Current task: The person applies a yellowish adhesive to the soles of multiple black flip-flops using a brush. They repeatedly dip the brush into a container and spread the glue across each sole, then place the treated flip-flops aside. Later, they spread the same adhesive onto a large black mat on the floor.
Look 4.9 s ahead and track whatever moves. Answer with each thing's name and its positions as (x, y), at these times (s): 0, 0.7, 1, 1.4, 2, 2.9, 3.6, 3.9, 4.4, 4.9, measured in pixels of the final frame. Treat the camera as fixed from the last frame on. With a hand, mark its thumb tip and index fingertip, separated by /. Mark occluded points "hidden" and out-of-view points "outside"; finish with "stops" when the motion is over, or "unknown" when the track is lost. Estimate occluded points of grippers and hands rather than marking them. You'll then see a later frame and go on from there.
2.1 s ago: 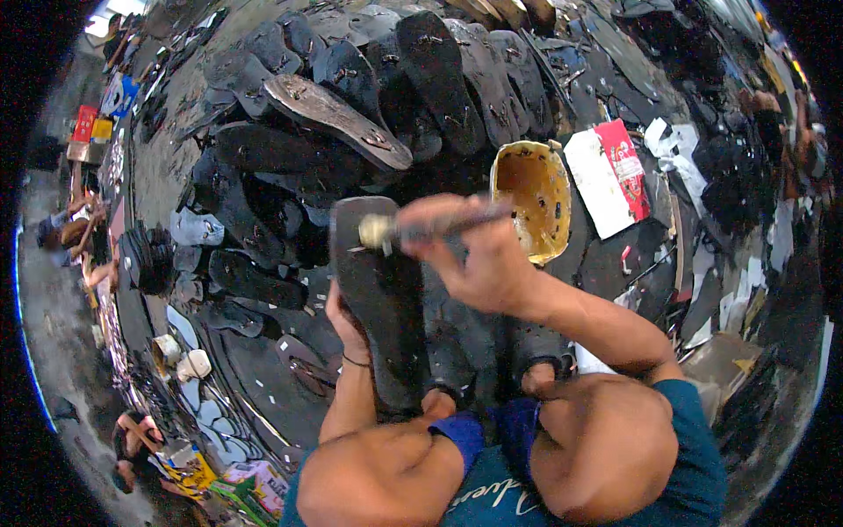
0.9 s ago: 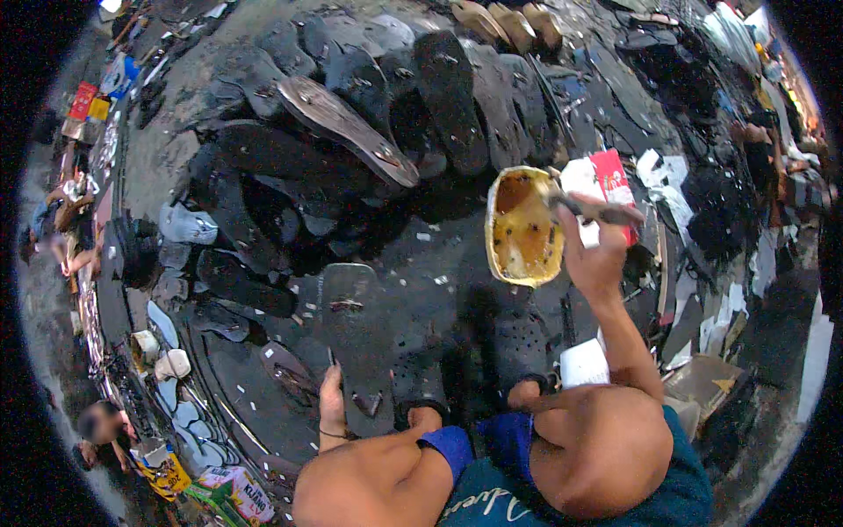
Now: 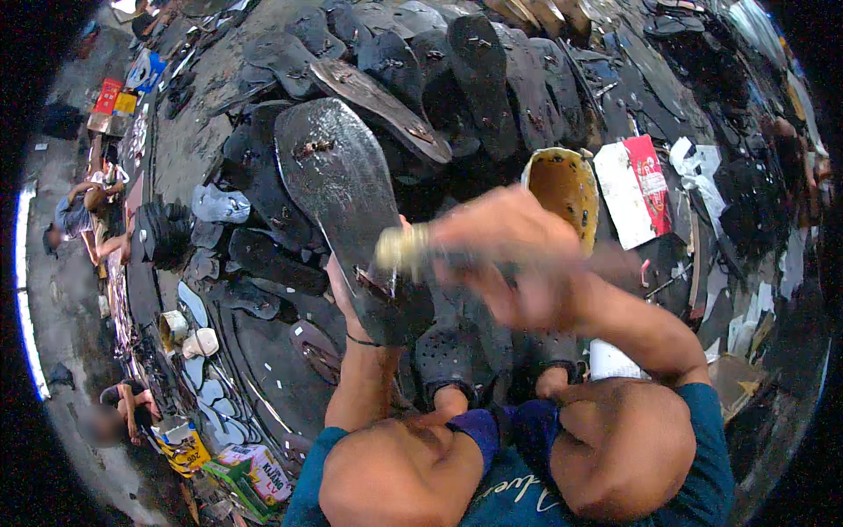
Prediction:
wooden-handled glue brush: (494, 257) (472, 339) (505, 285) (575, 227) (622, 239) (467, 242) (480, 238) (486, 247) (485, 245) (472, 242)
black-soled flip-flop: (352, 217) (380, 202) (254, 188) (224, 125) stops
black-soled flip-flop: hidden hidden (360, 378) (360, 378) (361, 386) (423, 314) (425, 315) (393, 312) (420, 295) (414, 292)
left hand: (331, 241)/(378, 218) (351, 216)/(373, 192) (250, 211)/(262, 184) (286, 192)/(289, 175) (398, 379)/(388, 369) (408, 283)/(433, 259) (413, 286)/(432, 261) (371, 266)/(386, 241) (383, 264)/(405, 253) (371, 267)/(416, 238)
right hand: (450, 280)/(425, 252) (461, 362)/(427, 343) (488, 315)/(481, 296) (552, 235)/(551, 221) (602, 248)/(605, 242) (463, 270)/(453, 238) (471, 254)/(478, 244) (483, 267)/(494, 263) (459, 263)/(454, 233) (457, 258)/(450, 238)

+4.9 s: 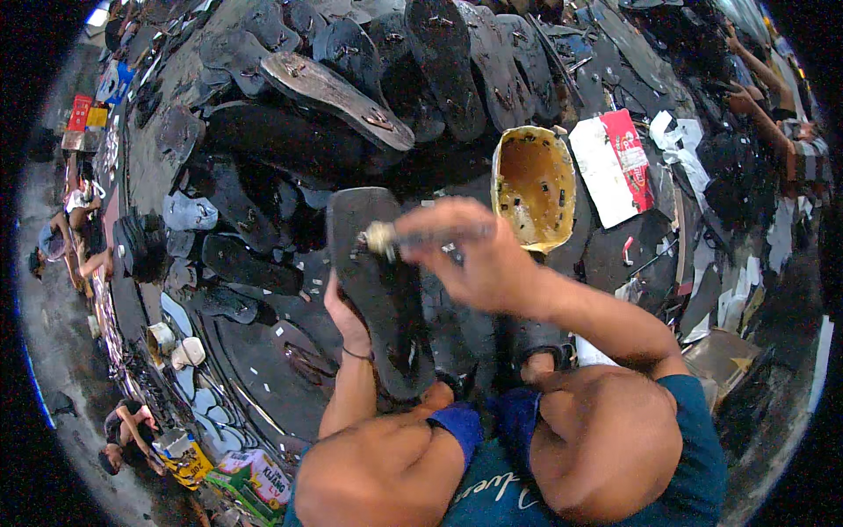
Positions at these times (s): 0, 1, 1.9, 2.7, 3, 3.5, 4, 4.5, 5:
wooden-handled glue brush: (432, 233) (541, 175) (437, 345) (422, 341) (474, 271) (571, 183) (602, 212) (559, 253) (419, 296)
black-soled flip-flop: (377, 290) (357, 322) (308, 212) (347, 185) (254, 98) (207, 82) stops
black-soled flip-flop: (307, 358) (307, 358) (307, 358) (307, 358) (307, 358) (307, 358) (342, 325) (394, 275) (399, 283)
left hand: (333, 266)/(376, 232) (338, 338)/(377, 329) (287, 236)/(322, 208) (325, 218)/(334, 186) (218, 130)/(238, 98) (327, 371)/(285, 374) (374, 374)/(361, 363) (422, 293)/(394, 268) (357, 254)/(387, 227)
right hand: (417, 252)/(407, 231) (538, 180)/(544, 170) (428, 338)/(383, 321) (407, 345)/(349, 324) (449, 300)/(436, 277) (556, 195)/(557, 188) (575, 232)/(583, 228) (547, 275)/(543, 263) (412, 298)/(383, 288)

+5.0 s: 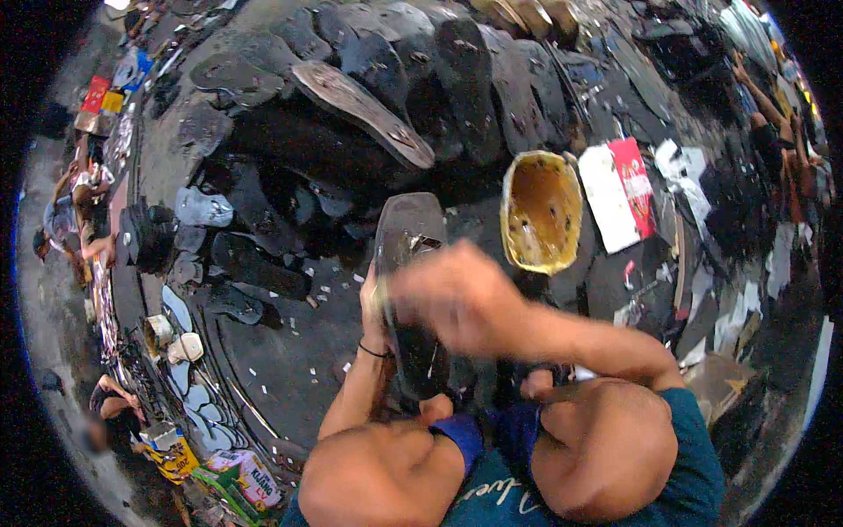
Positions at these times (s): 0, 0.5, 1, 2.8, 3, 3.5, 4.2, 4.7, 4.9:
wooden-handled glue brush: (435, 303) (446, 163) (555, 194) (452, 433) (454, 392) (483, 279) (592, 199) (538, 257) (507, 242)
black-soled flip-flop: (414, 292) (420, 295) (374, 338) (375, 207) (362, 210) (240, 267) (247, 249) stops
black-soled flip-flop: (367, 381) (367, 381) (367, 381) (367, 381) (367, 381) (367, 381) (370, 325) (380, 304) (407, 300)
left hand: (375, 262)/(405, 240) (370, 271)/(409, 247) (333, 335)/(364, 318) (365, 213)/(405, 198) (340, 209)/(361, 182) (250, 282)/(254, 268) (393, 360)/(349, 337) (412, 304)/(388, 275) (379, 266)/(397, 250)
right hand: (427, 305)/(403, 293) (435, 197)/(433, 179) (528, 211)/(531, 199) (440, 371)/(405, 355) (436, 381)/(401, 369) (460, 298)/(459, 278) (565, 216)/(572, 204) (524, 276)/(519, 261) (477, 269)/(476, 244)

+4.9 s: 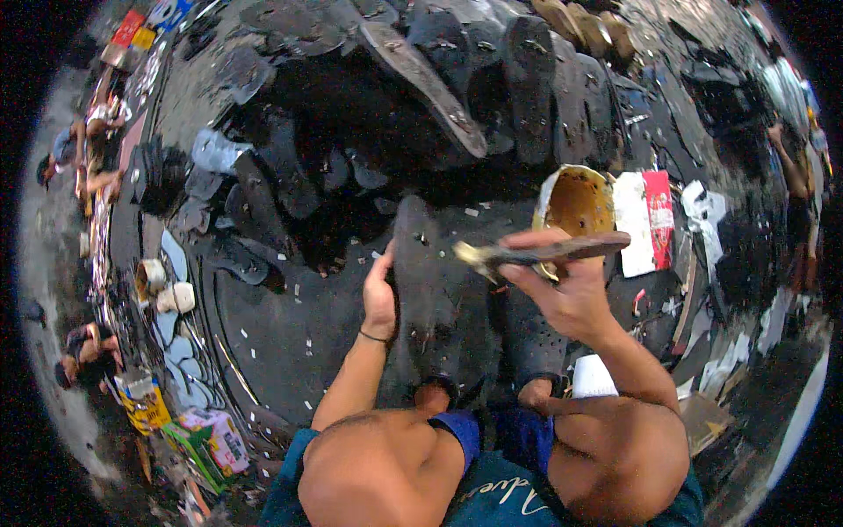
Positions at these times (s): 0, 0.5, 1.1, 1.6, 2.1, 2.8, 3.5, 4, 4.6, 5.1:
wooden-handled glue brush: (543, 250) (525, 172) (522, 131) (565, 212) (593, 239) (454, 395) (467, 296) (552, 267) (552, 248) (550, 228)
black-soled flip-flop: (414, 290) (414, 283) (403, 278) (348, 309) (353, 229) (342, 185) (359, 185) outside outside hidden
left hand: (389, 249)/(409, 235) (345, 254)/(409, 221) (330, 270)/(388, 221) (308, 331)/(346, 316) (331, 240)/(363, 230) (315, 203)/(362, 180) (325, 212)/(373, 196) outside outside/(343, 12) (392, 433)/(341, 428)
right hand: (506, 273)/(510, 247) (486, 202)/(484, 176) (493, 148)/(495, 123) (561, 219)/(565, 207) (558, 260)/(558, 230) (443, 385)/(418, 371) (453, 353)/(424, 344) (517, 285)/(523, 262) (527, 258)/(526, 244) (532, 243)/(532, 218)

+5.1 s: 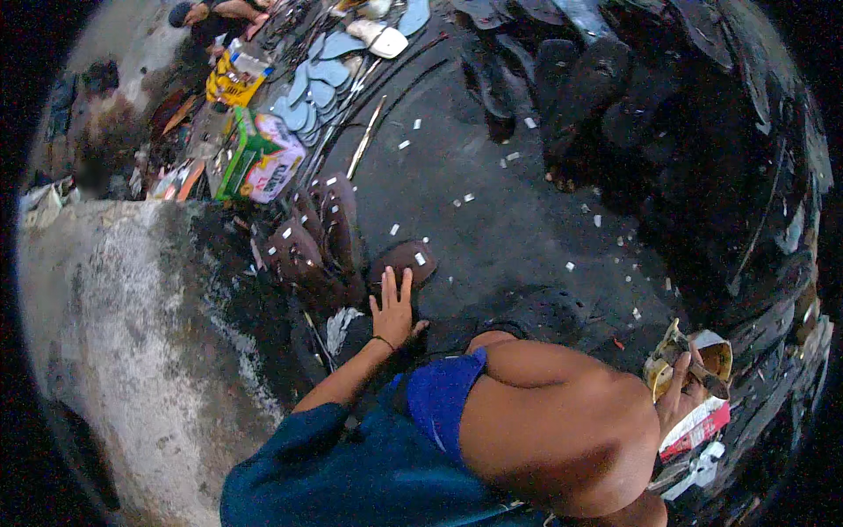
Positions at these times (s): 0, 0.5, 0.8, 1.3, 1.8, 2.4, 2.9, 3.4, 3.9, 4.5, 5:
wooden-handled glue brush: (693, 362) (715, 405) (667, 429) (716, 375) (731, 347) (733, 323) (718, 402) (742, 403) (677, 415) (645, 460) (702, 393)
black-soled flip-flop: (400, 269) (591, 244) (585, 241) (632, 289) (658, 292) (632, 257) (590, 246) (689, 229) (700, 200) (727, 254) (646, 134)
left hand: (426, 320)/(402, 273) (547, 267)/(549, 246) (549, 265)/(555, 243) (643, 244)/(661, 258) (663, 230)/(692, 270) (637, 202)/(653, 215) (554, 230)/(578, 260) (681, 217)/(680, 229) (676, 181)/(693, 204) (719, 235)/(739, 239) (591, 114)/(624, 120)
right hand: (680, 355)/(691, 342) (713, 387)/(716, 389) (659, 425)/(662, 426) (704, 356)/(721, 345) (716, 337)/(736, 329) (720, 322)/(733, 312) (716, 387)/(718, 388) (741, 399)/(743, 374) (677, 385)/(708, 365) (658, 415)/(694, 400) (684, 372)/(691, 364)

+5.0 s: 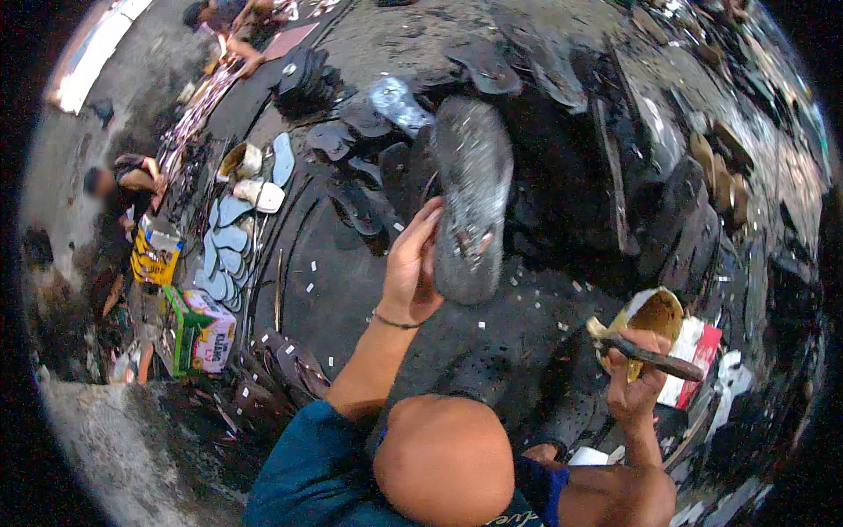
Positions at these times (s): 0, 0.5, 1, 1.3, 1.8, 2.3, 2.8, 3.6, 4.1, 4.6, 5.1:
wooden-handled glue brush: (645, 353) (649, 342) (685, 459) (598, 408) (660, 362) (640, 413) (613, 440) (590, 395) (644, 355) (607, 320) (616, 392)
yellow glue container: (643, 329) (643, 329) (649, 343) (604, 347) (568, 347) stops
black-soled flip-flop: (470, 198) (368, 187) stops
dark brown flip-flop: (296, 365) (296, 365) (296, 365) (296, 365) (296, 365) (296, 365) (296, 365) (296, 365) (296, 365) (320, 351) (418, 318)
black flip-flop sole: (687, 224) (687, 224) (687, 224) (687, 224) (687, 224) (689, 331) (698, 266) hidden hidden hidden hidden
left hand: (421, 209)/(451, 196) (377, 236)/(390, 229) (634, 335)/(633, 313) (570, 345)/(578, 320) (556, 304)/(553, 280) (637, 310)/(648, 294) (677, 302)/(667, 293) (467, 315)/(450, 280) (381, 443)/(361, 431) (326, 370)/(314, 360) (411, 362)/(399, 339)
right hand: (615, 350)/(619, 339) (622, 344)/(629, 335) (674, 445)/(679, 439) (591, 407)/(588, 398) (650, 355)/(647, 355) (631, 400)/(632, 393) (607, 427)/(608, 419) (576, 395)/(577, 379) (634, 350)/(635, 336) (594, 325)/(604, 314) (597, 399)/(611, 390)

